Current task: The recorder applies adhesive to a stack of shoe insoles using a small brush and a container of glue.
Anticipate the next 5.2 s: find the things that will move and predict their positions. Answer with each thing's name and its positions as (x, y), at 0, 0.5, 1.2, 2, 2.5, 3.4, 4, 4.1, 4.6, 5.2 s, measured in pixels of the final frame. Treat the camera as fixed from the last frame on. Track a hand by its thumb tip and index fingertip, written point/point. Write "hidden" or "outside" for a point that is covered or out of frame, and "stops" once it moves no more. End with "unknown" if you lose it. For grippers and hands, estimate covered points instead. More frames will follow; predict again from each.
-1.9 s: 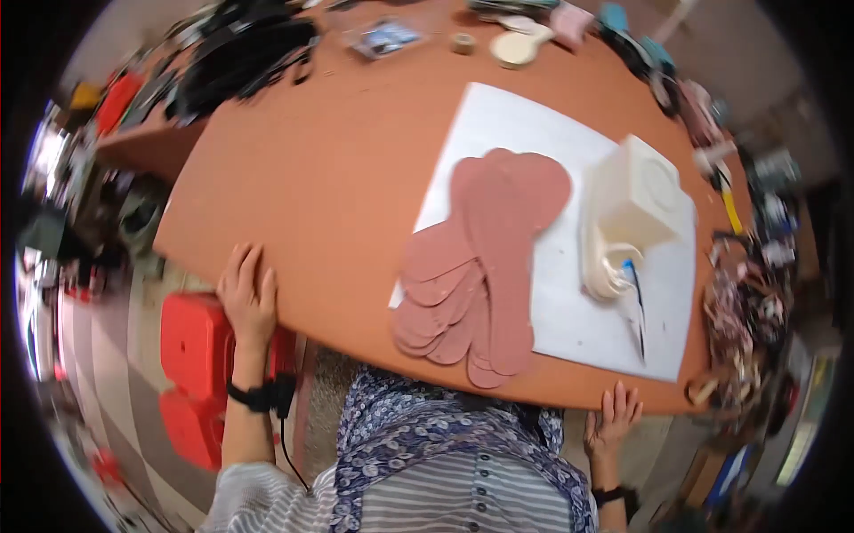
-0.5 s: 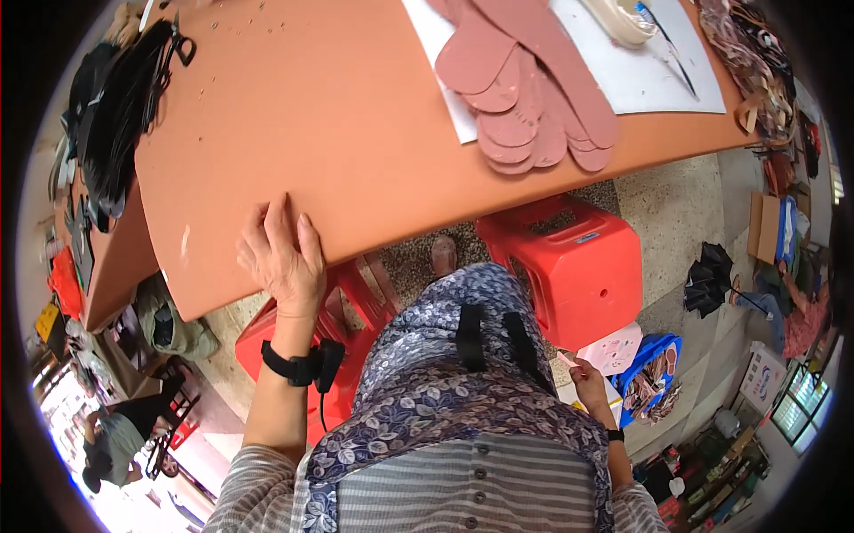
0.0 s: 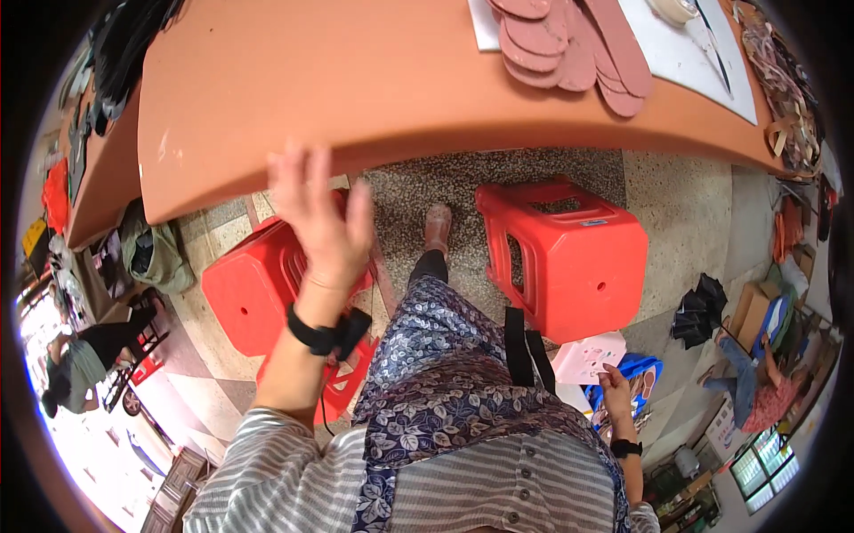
red plastic stool with dotted checker seat: (576, 266) (573, 254) (600, 257) (665, 329) (504, 396) (401, 450) (286, 472) (283, 464) (291, 410) (301, 388)
left hand: (361, 185)/(332, 148) (535, 307)/(512, 284) (576, 311)/(543, 284) (588, 483)/(591, 413) (393, 522)/(378, 466) outside/(315, 503) (252, 524)/(247, 501) (248, 504)/(248, 486) (260, 435)/(268, 422) (272, 402)/(281, 395)
right hand: (600, 375)/(603, 365) (628, 317)/(628, 309) (674, 263)/(652, 253) (747, 377)/(736, 346) (618, 455)/(604, 419) (487, 503)/(462, 470) (308, 497)/(308, 475) (295, 481)/(299, 460) (300, 425)/(317, 399) (322, 382)/(330, 372)

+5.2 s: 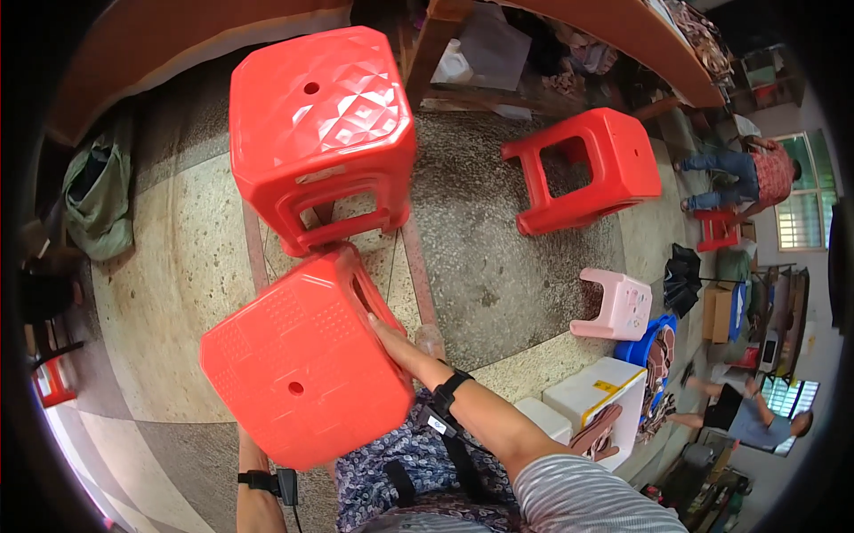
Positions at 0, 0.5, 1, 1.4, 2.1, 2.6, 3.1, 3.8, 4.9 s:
red plastic stool with dotted checker seat: (307, 368) (433, 386) (706, 222) (741, 137) (682, 141) (653, 136) (653, 136) (653, 136) hidden
left hand: (245, 397)/(262, 388) (320, 423)/(330, 409) (736, 229)/(674, 206) (771, 112)/(723, 107) (689, 130)/(649, 130) (653, 92)/(622, 76) outside (588, 15)/outside outside
right hand: (378, 314)/(373, 319) (538, 345)/(512, 349) (715, 270)/(696, 266) (740, 218)/(727, 218) (698, 185)/(689, 189) (681, 228)/(673, 232) (685, 202)/(679, 207) (707, 130)/(698, 135) (662, 22)/(659, 12)

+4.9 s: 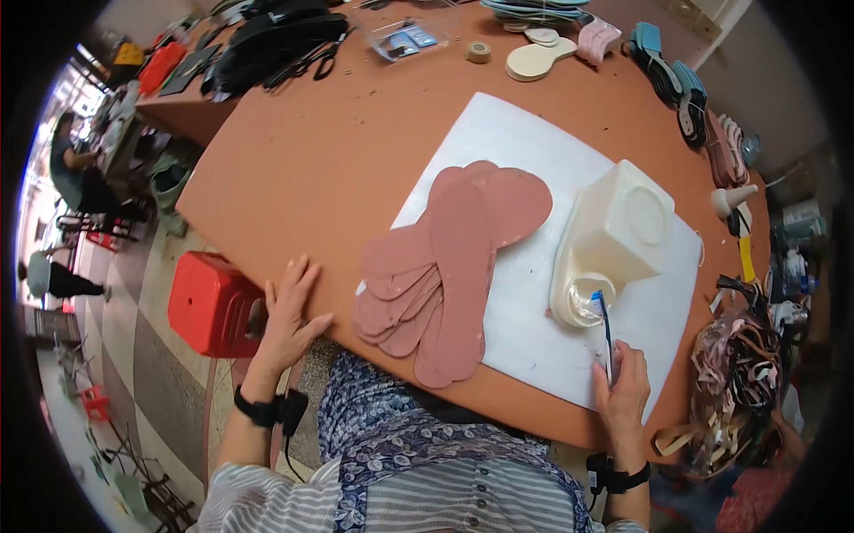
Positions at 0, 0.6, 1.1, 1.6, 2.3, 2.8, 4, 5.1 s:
blue and white toothbrush: (606, 333) (603, 315) (595, 373) (578, 377) (593, 364) (583, 363) (594, 366) (617, 327)
pink shoe insole: (462, 273) (462, 273) (462, 273) (463, 280) (474, 279) (481, 294) (499, 382) (466, 358)
left hand: (333, 320)/(320, 271) (338, 286)/(320, 240) (332, 290)/(317, 259) (465, 311)/(449, 271) (492, 316)/(454, 248) (471, 316)/(429, 242) (479, 390)/(494, 345) (453, 367)/(461, 324)
right hand: (598, 369)/(616, 345) (605, 346)/(614, 335) (592, 393)/(589, 383) (580, 384)/(566, 370) (586, 366)/(574, 351) (578, 374)/(569, 357) (595, 389)/(602, 369) (632, 346)/(638, 334)

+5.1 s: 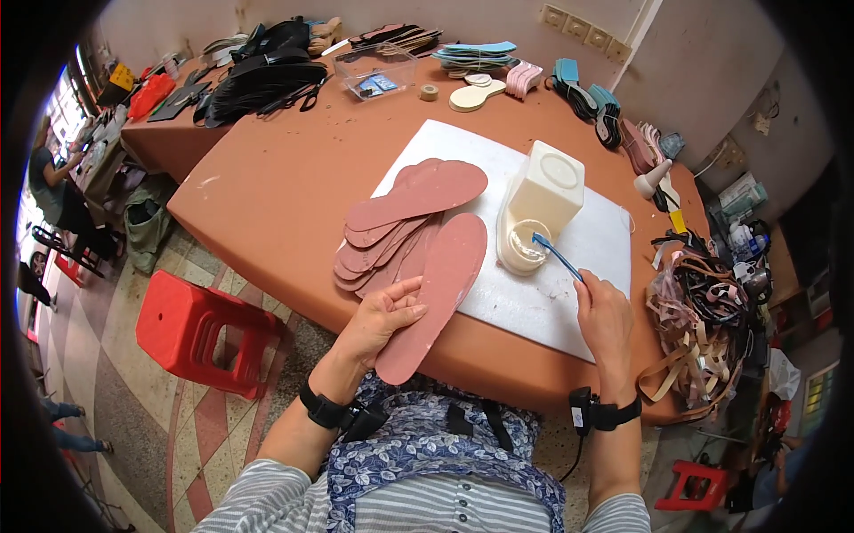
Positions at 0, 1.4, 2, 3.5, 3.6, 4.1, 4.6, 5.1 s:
blue and white toothbrush: (560, 259) (560, 265) (523, 275) (523, 258) (521, 259) (499, 272) (501, 270) (497, 281)
pink shoe insole: (435, 296) (457, 301) (453, 301) (472, 257) (474, 254) (463, 217) (455, 208) (433, 202)
left hand: (424, 308)/(427, 281) (447, 308)/(453, 288) (442, 313)/(454, 293) (466, 261)/(472, 245) (467, 259)/(473, 243) (459, 218)/(462, 202) (453, 210)/(449, 196) (433, 206)/(422, 194)
right hand: (581, 284)/(585, 275) (574, 301)/(574, 291) (544, 310)/(543, 297) (533, 296)/(530, 289) (533, 299)/(531, 290) (512, 309)/(512, 295) (513, 313)/(511, 301) (510, 318)/(509, 304)

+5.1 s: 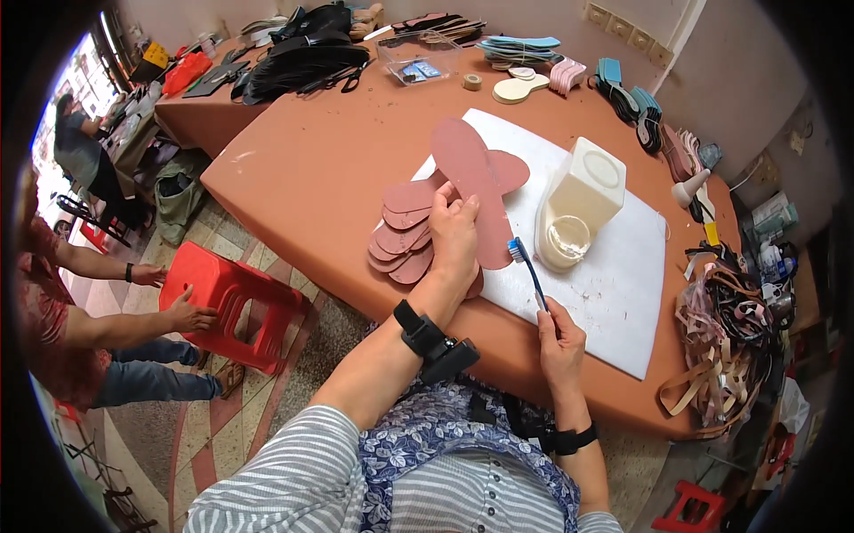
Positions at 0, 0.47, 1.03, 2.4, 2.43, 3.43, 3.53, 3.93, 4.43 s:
blue and white toothbrush: (532, 276) (587, 261) (621, 276) (660, 264) (662, 264) (574, 288) (582, 285) (607, 262) (587, 256)
pink shoe insole: (474, 191) (505, 219) (515, 240) (544, 319) (545, 316) (525, 275) (522, 277) (469, 257) (461, 252)
left hand: (474, 194)/(464, 181) (515, 233)/(499, 210) (521, 256)/(516, 234) (488, 331)/(498, 324) (489, 328)/(498, 322) (482, 299)/(490, 286) (479, 302)/(487, 289) (428, 291)/(437, 276) (421, 286)/(429, 263)
right hand: (541, 314)/(542, 300) (555, 305)/(551, 301) (572, 310)/(574, 316) (628, 306)/(627, 315) (630, 303)/(625, 311) (584, 321)/(583, 316) (592, 319)/(589, 314) (619, 302)/(616, 295) (610, 278)/(613, 274)

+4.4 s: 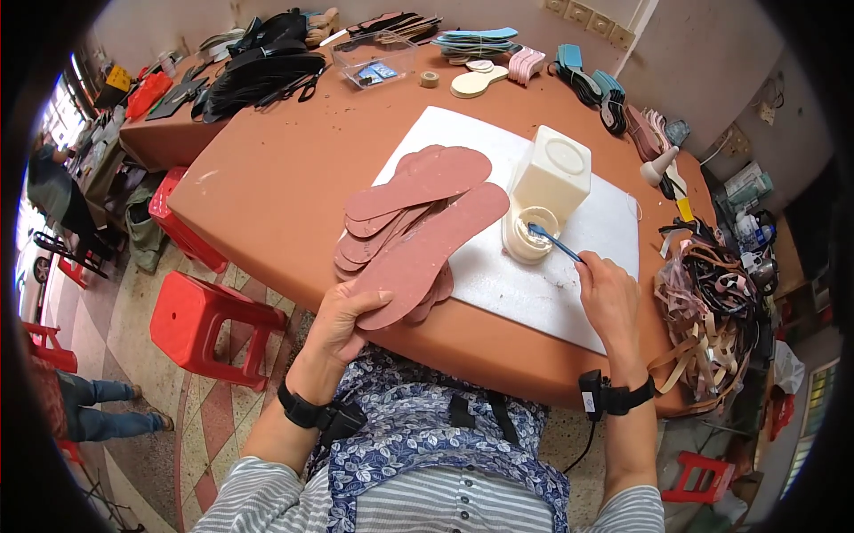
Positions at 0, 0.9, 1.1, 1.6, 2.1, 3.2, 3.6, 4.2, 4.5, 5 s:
blue and white toothbrush: (558, 245) (566, 254) (563, 254) (532, 268) (569, 253) (523, 279) (518, 283) (545, 278) (541, 277) (556, 271)
pink shoe insole: (427, 255) (443, 257) (448, 256) (463, 263) (461, 275) (470, 296) (468, 296) (464, 300) (465, 295) (459, 293)
left hand: (389, 293)/(395, 269) (406, 292)/(413, 276) (412, 291)/(419, 280) (424, 295)/(432, 289) (415, 311)/(427, 297) (432, 329)/(436, 314) (431, 328)/(435, 313) (431, 330)/(436, 312) (430, 328)/(435, 308) (421, 327)/(427, 305)
right hand: (583, 265)/(587, 260) (586, 281)/(587, 275) (579, 293)/(580, 287) (545, 306)/(547, 295) (580, 294)/(578, 285) (554, 313)/(552, 307) (548, 316)/(547, 307) (563, 312)/(562, 304) (561, 310)/(561, 304) (573, 305)/(568, 303)

